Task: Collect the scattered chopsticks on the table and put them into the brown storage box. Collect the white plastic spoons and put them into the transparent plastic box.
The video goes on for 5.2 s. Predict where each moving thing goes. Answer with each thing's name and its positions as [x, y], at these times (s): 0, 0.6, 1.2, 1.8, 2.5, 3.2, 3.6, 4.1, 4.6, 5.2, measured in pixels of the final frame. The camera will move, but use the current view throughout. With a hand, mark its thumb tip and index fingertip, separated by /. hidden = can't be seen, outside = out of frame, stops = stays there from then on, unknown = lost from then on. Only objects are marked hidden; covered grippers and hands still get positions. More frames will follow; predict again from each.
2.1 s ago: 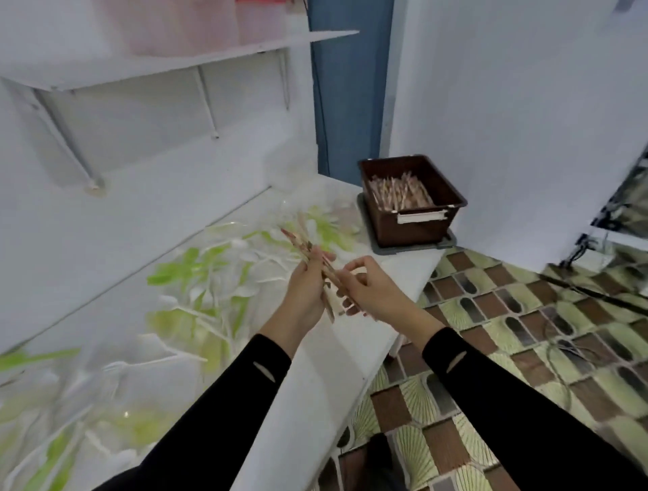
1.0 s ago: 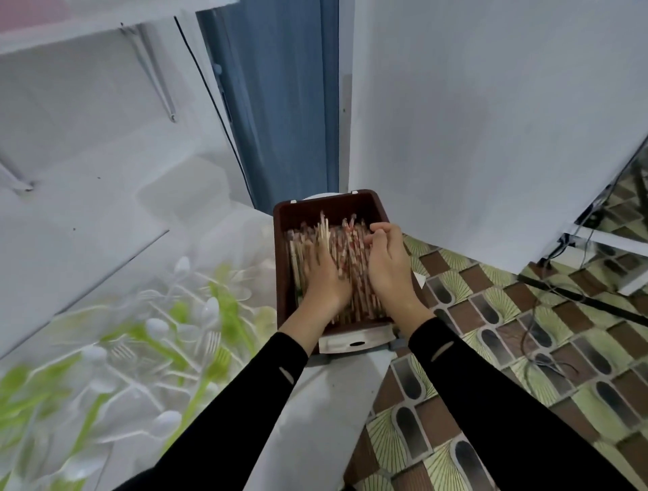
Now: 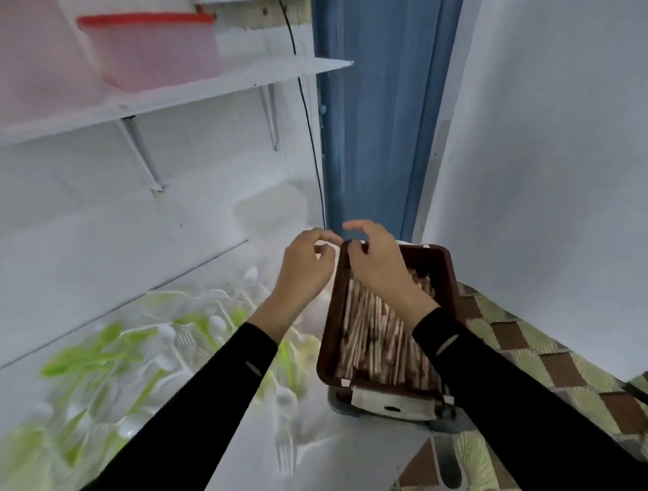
large transparent plastic box: hidden [19, 36] outside outside outside outside [146, 457] [154, 473] outside outside
left hand: [324, 249]/[341, 241] outside outside unknown
right hand: [355, 240]/[344, 225] [24, 37]/outside outside unknown

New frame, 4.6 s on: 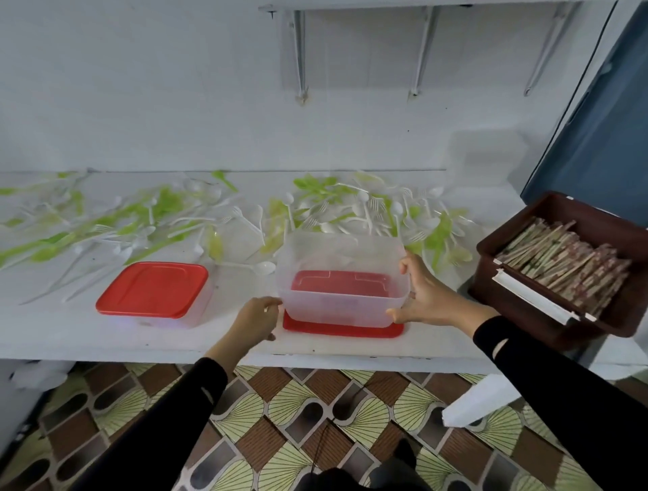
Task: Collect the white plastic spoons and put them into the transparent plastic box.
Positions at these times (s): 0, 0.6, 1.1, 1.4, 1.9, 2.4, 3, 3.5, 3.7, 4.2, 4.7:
bunch of white plastic spoons: hidden hidden [324, 217] [327, 244] [352, 173] [402, 183] [397, 244] [400, 242] [399, 239] [438, 181] [467, 244]
left hand: [273, 302]/[282, 300] [257, 269]/[260, 264] [332, 226]/[323, 225] [330, 256]/[325, 250] [362, 172]/[364, 176] [413, 170]/[415, 181] [396, 250]/[404, 247] [394, 254]/[397, 247] [400, 244]/[400, 242] [437, 182]/[443, 181] [466, 253]/[472, 246]
right hand: [386, 314]/[399, 274] [415, 237]/[404, 241] [426, 264]/[421, 259] [411, 217]/[414, 213] [441, 196]/[438, 199] [433, 223]/[444, 219] [472, 187]/[468, 188] [457, 231]/[471, 231] [459, 222]/[464, 224] [496, 157]/[491, 158] [501, 193]/[499, 196]

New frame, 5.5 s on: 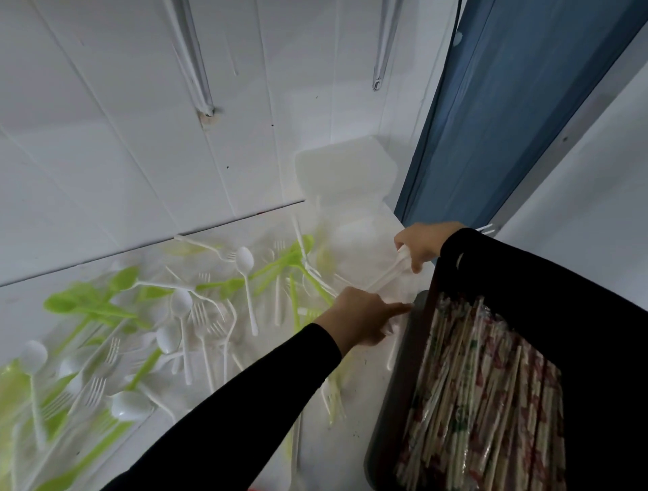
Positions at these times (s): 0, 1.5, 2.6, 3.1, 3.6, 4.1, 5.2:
bunch of white plastic spoons: [387, 326] [139, 289] [76, 318] [82, 320] [33, 339] [161, 302] [159, 314]
left hand: [391, 318]/[422, 294] [135, 288]/[142, 271] [70, 304]/[98, 296] [74, 305]/[109, 301] [11, 310]/[64, 311] [185, 286]/[170, 292] [152, 289]/[160, 295]
right hand: [417, 269]/[406, 254] [254, 259]/[250, 263] [214, 367]/[225, 336] [231, 371]/[237, 366] [232, 320]/[238, 317] [193, 330]/[199, 317] [205, 303]/[217, 303]

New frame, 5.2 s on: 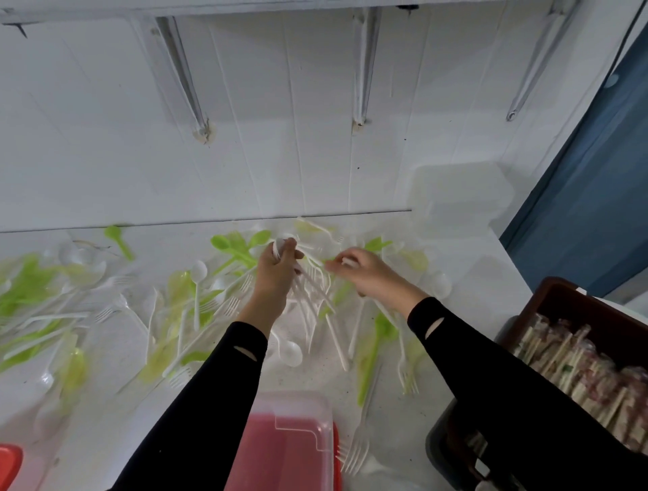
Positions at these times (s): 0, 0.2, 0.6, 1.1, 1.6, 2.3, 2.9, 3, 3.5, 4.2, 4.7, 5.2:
bunch of white plastic spoons: [292, 261] [310, 248] [369, 280] [379, 255] [381, 282] [356, 230] [332, 279] [334, 280] [338, 288] [352, 291] [333, 281] [326, 272]
left hand: [292, 241]/[296, 247] [322, 241]/[322, 243] [379, 293]/[363, 274] [385, 258]/[381, 252] [383, 277]/[391, 274] [368, 222]/[362, 225] [328, 233]/[335, 245] [335, 232]/[344, 248] [335, 242]/[340, 252] [336, 240]/[363, 257] [325, 249]/[325, 238] [319, 238]/[310, 240]
right hand: [328, 261]/[333, 266] [425, 255]/[421, 257] [443, 272]/[445, 282] [449, 255]/[450, 253] [421, 256]/[434, 256] [422, 219]/[420, 206] [344, 227]/[342, 250] [341, 229]/[341, 253] [345, 225]/[356, 244] [338, 227]/[341, 249] [327, 252]/[331, 253] [317, 290]/[315, 256]

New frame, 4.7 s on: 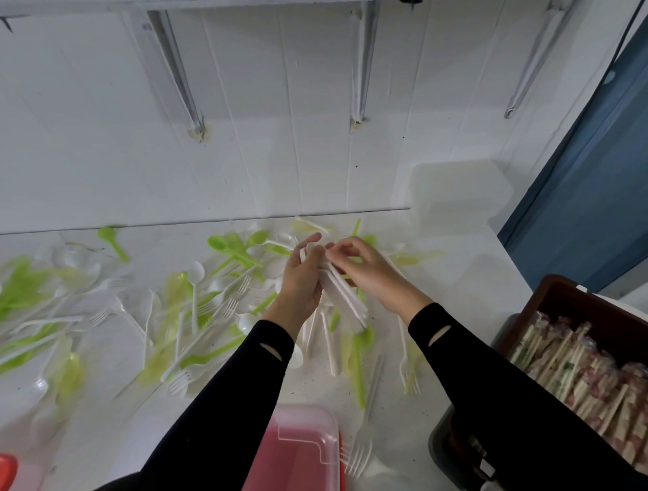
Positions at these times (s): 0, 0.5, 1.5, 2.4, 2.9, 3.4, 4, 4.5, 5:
bunch of white plastic spoons: [334, 281] [327, 272] [238, 309] [224, 450] [262, 440] stops
bunch of white plastic spoons: hidden hidden hidden hidden hidden hidden [396, 247] [328, 176] [269, 229]
left hand: [325, 248]/[324, 238] [319, 238]/[310, 240] [160, 293]/[204, 288] [192, 390]/[204, 380] [204, 342]/[218, 334] [353, 267]/[349, 272] [395, 250]/[397, 238] [341, 162]/[330, 157] [278, 228]/[275, 235]
right hand: [328, 252]/[331, 253] [318, 290]/[315, 256] [246, 330]/[240, 306] [255, 445]/[253, 427] [235, 463]/[283, 457] [418, 294]/[435, 288] [425, 295]/[430, 290] [410, 226]/[415, 224] [318, 246]/[328, 243]

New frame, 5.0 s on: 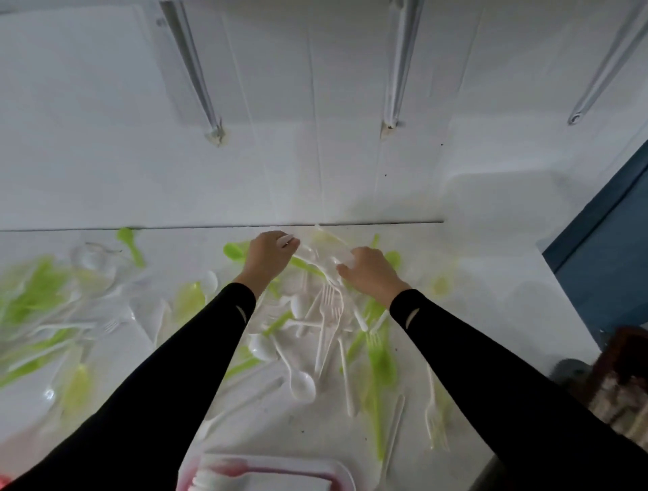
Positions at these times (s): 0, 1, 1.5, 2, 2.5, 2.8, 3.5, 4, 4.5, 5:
bunch of white plastic spoons: [287, 241] [257, 211] [298, 295] [312, 292] [318, 315] [305, 318] [309, 315] [303, 302] [304, 293] [306, 301]
left hand: [296, 241]/[293, 248] [255, 199]/[260, 199] [290, 301]/[306, 288] [308, 295]/[318, 286] [321, 265]/[336, 275] [310, 259]/[325, 265] [307, 269]/[315, 284] [304, 268]/[299, 268] [297, 267]/[291, 256] [304, 269]/[293, 277]
right hand: [338, 264]/[350, 260] [367, 253]/[362, 255] [308, 370]/[323, 356] [347, 328]/[350, 321] [328, 286]/[326, 275] [346, 287]/[352, 276] [310, 305]/[314, 294] [311, 321]/[300, 288] [315, 299]/[310, 285] [313, 320]/[307, 295]

